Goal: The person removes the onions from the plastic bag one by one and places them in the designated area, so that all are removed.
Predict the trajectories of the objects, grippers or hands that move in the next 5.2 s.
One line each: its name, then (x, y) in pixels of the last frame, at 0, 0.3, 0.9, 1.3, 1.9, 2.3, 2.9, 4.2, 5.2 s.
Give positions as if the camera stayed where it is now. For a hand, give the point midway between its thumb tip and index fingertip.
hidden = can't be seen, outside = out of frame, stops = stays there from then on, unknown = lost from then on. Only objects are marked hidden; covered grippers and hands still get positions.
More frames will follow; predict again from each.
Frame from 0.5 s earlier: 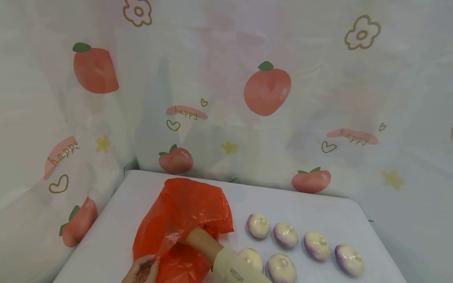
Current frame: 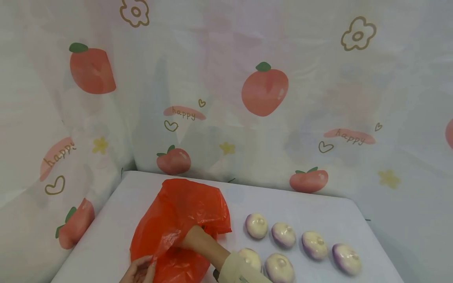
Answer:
white and purple onion: hidden hidden (182, 241) (186, 238) (190, 241) (190, 242) (192, 243) (229, 225) (269, 219)

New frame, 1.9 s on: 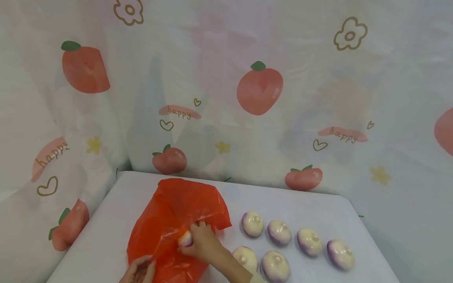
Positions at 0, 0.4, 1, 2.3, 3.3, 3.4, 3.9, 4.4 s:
white and purple onion: (187, 240) (187, 241) (188, 242) (226, 224) (264, 217) (270, 216) (289, 232) (305, 250)
right hand: (189, 238) (187, 238) (192, 240) (230, 220) (270, 212) (277, 212) (296, 226) (311, 246)

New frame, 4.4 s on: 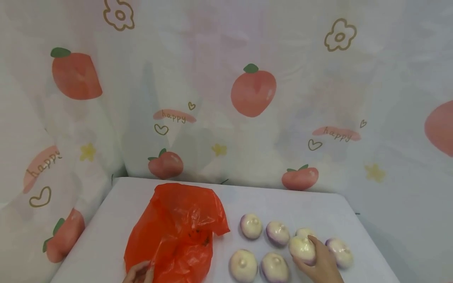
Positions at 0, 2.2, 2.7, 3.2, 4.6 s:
white and purple onion: (303, 250) hidden hidden hidden (306, 272)

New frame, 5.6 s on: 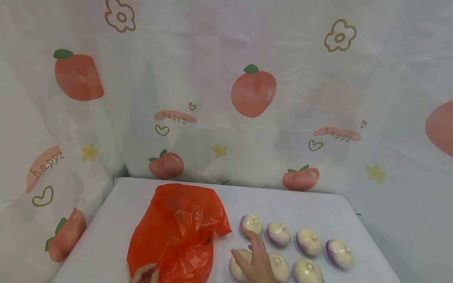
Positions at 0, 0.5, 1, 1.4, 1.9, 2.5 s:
right hand: (246, 238) (223, 244) (206, 245) (201, 249) (195, 241) (190, 243)

